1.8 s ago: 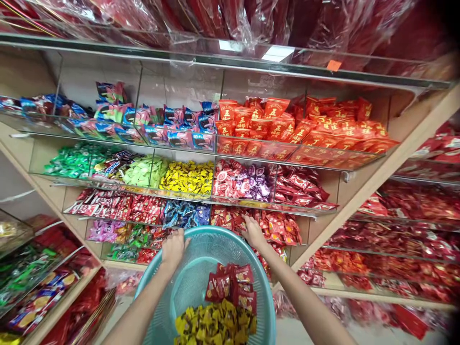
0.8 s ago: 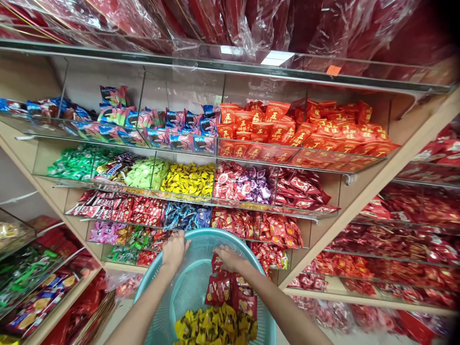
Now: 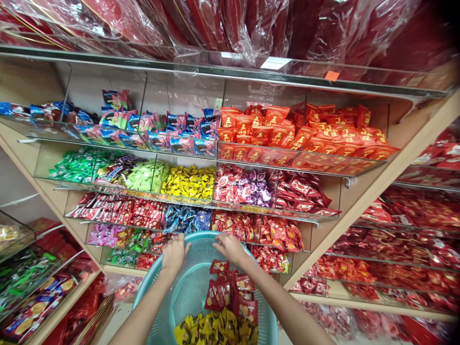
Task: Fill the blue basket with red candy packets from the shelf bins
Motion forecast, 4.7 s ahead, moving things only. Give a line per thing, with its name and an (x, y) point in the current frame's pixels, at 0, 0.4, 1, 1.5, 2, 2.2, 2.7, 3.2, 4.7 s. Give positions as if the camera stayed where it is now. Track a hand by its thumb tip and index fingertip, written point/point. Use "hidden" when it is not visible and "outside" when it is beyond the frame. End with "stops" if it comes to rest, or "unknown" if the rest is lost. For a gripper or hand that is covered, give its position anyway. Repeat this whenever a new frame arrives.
right hand: (215, 245)/(215, 242) (224, 228)/(226, 209) (227, 227)/(230, 212) (229, 226)/(230, 213) (230, 226)/(230, 217) (231, 223)/(231, 217) (227, 229)/(226, 219) (228, 229)/(225, 216) (237, 238)/(233, 225)

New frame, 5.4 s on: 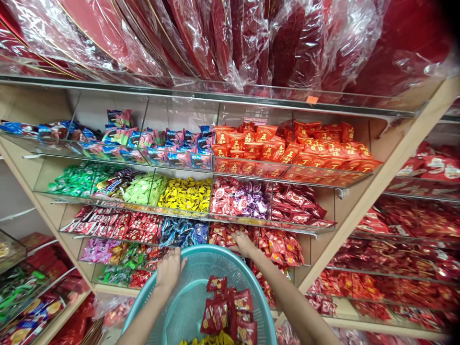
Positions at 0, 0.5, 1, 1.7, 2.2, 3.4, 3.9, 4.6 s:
handful of red candy packets: hidden hidden hidden hidden hidden (243, 243) (238, 255) (227, 275)
right hand: (229, 248)/(231, 237) (240, 242)/(240, 233) unknown

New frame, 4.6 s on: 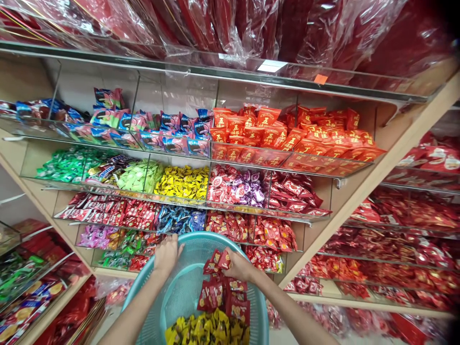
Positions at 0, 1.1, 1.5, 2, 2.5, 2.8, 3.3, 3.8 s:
handful of red candy packets: (223, 260) (220, 260) (218, 260) (221, 262) (213, 262) (215, 262) (219, 263) (223, 264)
right hand: (225, 273)/(223, 255) (228, 264)/(225, 253) (227, 261)/(223, 255) (227, 274)/(228, 259) (209, 271)/(210, 256) (208, 274)/(207, 260) (208, 270)/(212, 265) (229, 222)/(230, 215)

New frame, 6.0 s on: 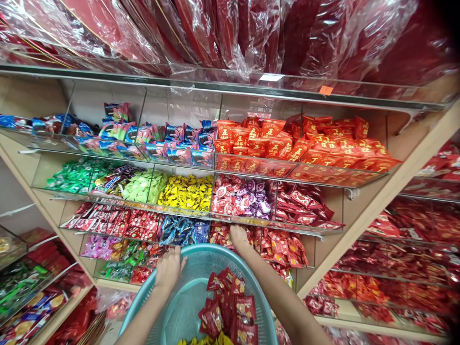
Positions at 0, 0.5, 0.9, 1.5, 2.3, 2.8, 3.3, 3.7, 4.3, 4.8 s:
blue plastic basket: (199, 316) (198, 316) (198, 318) (198, 316) (198, 322) (198, 324) (198, 329) stops
handful of red candy packets: hidden hidden hidden hidden hidden hidden (235, 237) (235, 239) (233, 240) (222, 292)
right hand: (233, 233)/(231, 233) (237, 239)/(235, 228) (239, 239)/(236, 226) (231, 234)/(231, 222) (231, 248)/(226, 230) (226, 248)/(220, 233) (233, 244)/(232, 225) (233, 248)/(234, 230) (234, 250)/(232, 230) (218, 291)/(223, 264)

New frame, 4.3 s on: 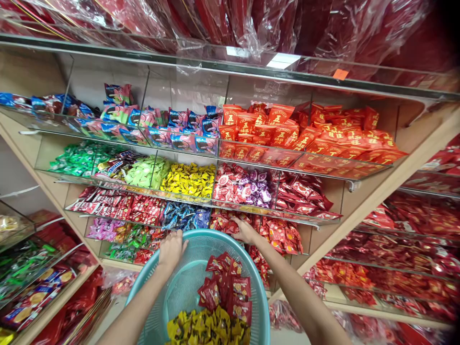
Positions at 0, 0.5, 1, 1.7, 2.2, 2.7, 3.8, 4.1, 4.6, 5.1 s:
handful of red candy packets: (232, 227) (221, 272) (215, 282) (211, 285) (216, 283) stops
right hand: (233, 236)/(231, 218) (217, 271)/(222, 247) (218, 293)/(214, 273) (211, 284)/(213, 269) (217, 245)/(223, 237) (210, 226)/(228, 215) (217, 222)/(227, 215) (226, 220)/(232, 215) (222, 228)/(227, 215) (215, 227)/(224, 219)

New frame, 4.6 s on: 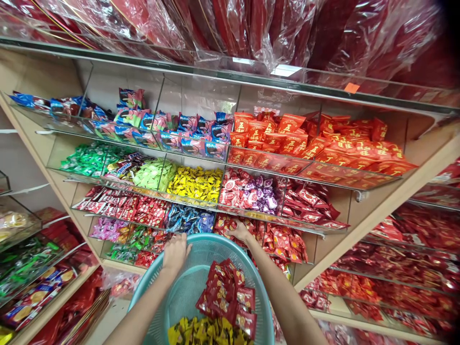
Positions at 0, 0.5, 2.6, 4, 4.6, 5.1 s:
right hand: (226, 232)/(231, 219) (219, 231)/(227, 224) (230, 229)/(235, 229) (231, 234)/(226, 223) (234, 237)/(229, 241) (234, 236)/(230, 230)

